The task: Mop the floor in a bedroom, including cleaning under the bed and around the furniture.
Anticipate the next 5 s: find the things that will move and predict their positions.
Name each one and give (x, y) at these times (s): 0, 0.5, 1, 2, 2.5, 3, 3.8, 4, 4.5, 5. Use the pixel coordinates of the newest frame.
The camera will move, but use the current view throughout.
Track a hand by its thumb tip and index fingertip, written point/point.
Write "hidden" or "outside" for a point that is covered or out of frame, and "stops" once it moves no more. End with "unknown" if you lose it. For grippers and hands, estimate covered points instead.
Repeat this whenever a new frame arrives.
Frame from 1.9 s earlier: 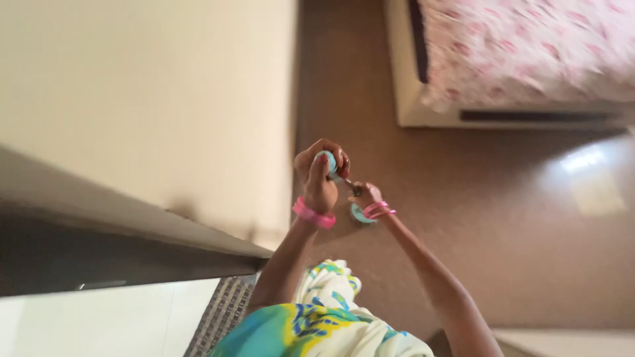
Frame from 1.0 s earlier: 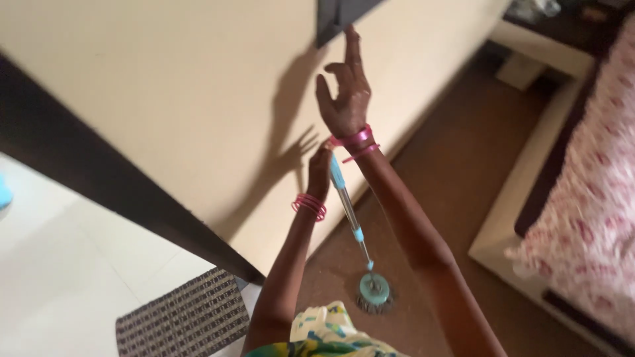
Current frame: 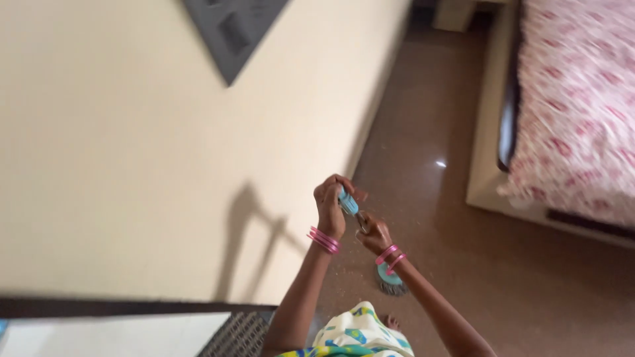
spin mop with steel pole and turquoise round head: (369, 236) (478, 287) outside outside outside outside outside outside outside outside
left hand: (338, 185)/(349, 190) (533, 272)/(534, 288) outside outside outside unknown
right hand: (359, 231)/(358, 218) (450, 269)/(456, 272) outside outside outside outside outside outside outside outside

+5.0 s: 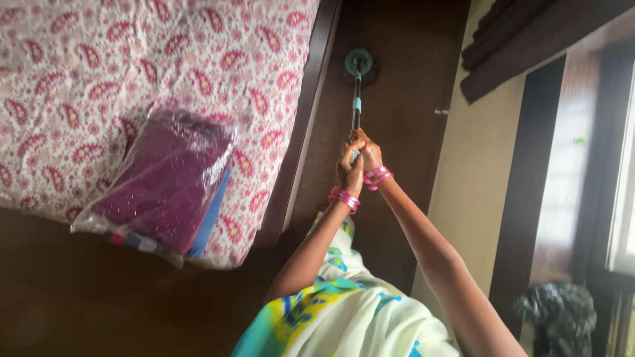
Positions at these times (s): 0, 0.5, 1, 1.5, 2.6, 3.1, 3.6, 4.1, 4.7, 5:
spin mop with steel pole and turquoise round head: (357, 104) (361, 30) outside (366, 1) outside outside outside (405, 32) outside outside
left hand: (359, 151)/(363, 143) (359, 83)/(362, 61) (362, 48)/(356, 28) (366, 75)/(354, 58) (359, 28)/(356, 15) (391, 31)/(391, 13) (393, 41)/(396, 22) (373, 86)/(372, 84) (400, 48)/(396, 42) outside
right hand: (352, 147)/(352, 134) (355, 80)/(354, 65) (355, 44)/(356, 20) (360, 61)/(357, 41) (360, 3)/outside (401, 9)/(401, 2) (408, 20)/(409, 13) (380, 78)/(382, 71) (396, 42)/(399, 37) outside

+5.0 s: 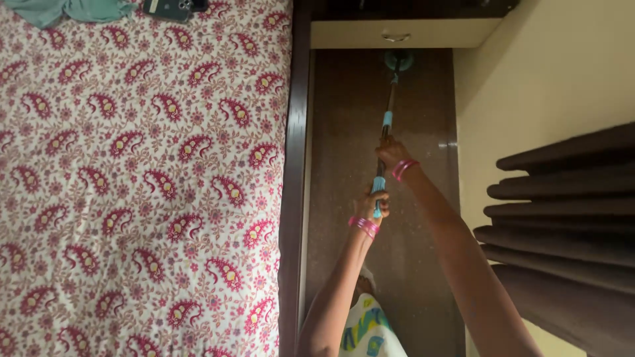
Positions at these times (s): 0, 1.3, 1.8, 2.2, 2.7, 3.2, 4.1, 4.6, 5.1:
spin mop with steel pole and turquoise round head: (387, 120) outside (359, 224) (359, 308) outside outside outside outside outside
left hand: (387, 195)/(381, 186) outside (352, 299)/(357, 300) outside outside outside outside outside outside
right hand: (382, 158)/(382, 154) outside/(302, 356) (349, 244)/(354, 241) (345, 333)/(350, 332) outside outside outside outside outside

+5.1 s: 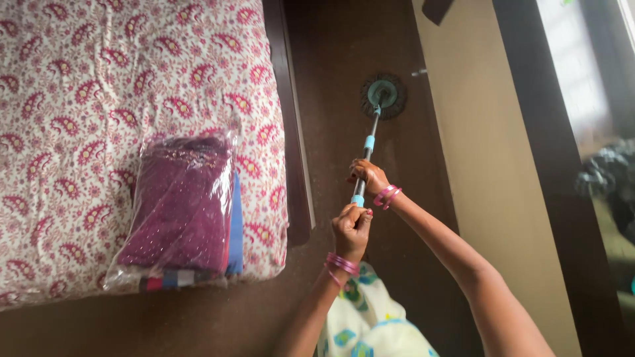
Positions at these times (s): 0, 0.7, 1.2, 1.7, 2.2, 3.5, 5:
spin mop with steel pole and turquoise round head: (369, 144) (336, 137) (311, 295) (326, 266) (373, 220) (346, 238) outside
left hand: (371, 210)/(366, 216) (358, 201)/(356, 206) outside (343, 346)/(344, 348) (381, 287)/(380, 293) (313, 319)/(311, 318) outside
right hand: (349, 181)/(355, 176) (333, 173)/(334, 169) (310, 312)/(318, 305) (318, 274)/(327, 271) (362, 236)/(366, 235) (325, 245)/(330, 246) (320, 315)/(330, 327)

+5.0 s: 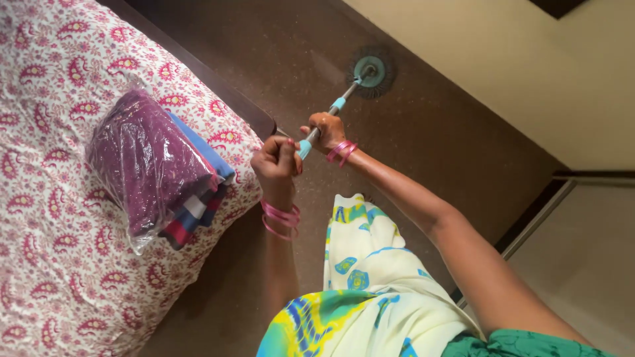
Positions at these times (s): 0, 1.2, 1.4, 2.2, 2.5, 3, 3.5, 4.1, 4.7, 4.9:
spin mop with steel pole and turquoise round head: (338, 104) (286, 59) (290, 51) (380, 113) (438, 136) (550, 166) (515, 204) (465, 252) (392, 164) (340, 157)
left hand: (288, 142)/(294, 149) (248, 113)/(252, 115) (252, 97)/(254, 99) (279, 112)/(285, 122) (361, 118)/(361, 127) (516, 143)/(510, 150) (490, 191)/(480, 195) (449, 235)/(437, 236) (333, 203)/(332, 215) (283, 220)/(289, 225)
right hand: (303, 130)/(316, 130) (282, 96)/(289, 86) (284, 87)/(292, 80) (330, 119)/(346, 125) (388, 129)/(401, 141) (497, 157)/(508, 165) (469, 188)/(477, 200) (428, 217)/(430, 230) (354, 164)/(365, 166) (313, 169)/(325, 168)

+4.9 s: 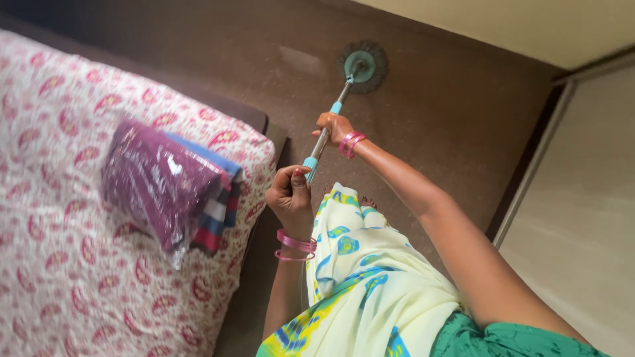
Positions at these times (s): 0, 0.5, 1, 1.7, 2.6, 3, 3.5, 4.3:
spin mop with steel pole and turquoise round head: (335, 108) (328, 133) (415, 147) (312, 140) (265, 276) (253, 320) (281, 253) (341, 260)
left hand: (300, 169)/(308, 174) (273, 193)/(283, 195) (366, 170)/(374, 180) (320, 218)/(328, 219) outside outside (265, 341)/(267, 340) (310, 341)/(314, 341)
right hand: (314, 136)/(325, 131) (308, 154)/(320, 150) (378, 150)/(394, 153) (311, 161)/(319, 154) (273, 265)/(280, 254) (260, 304)/(269, 300) (284, 246)/(289, 243) (328, 253)/(338, 251)

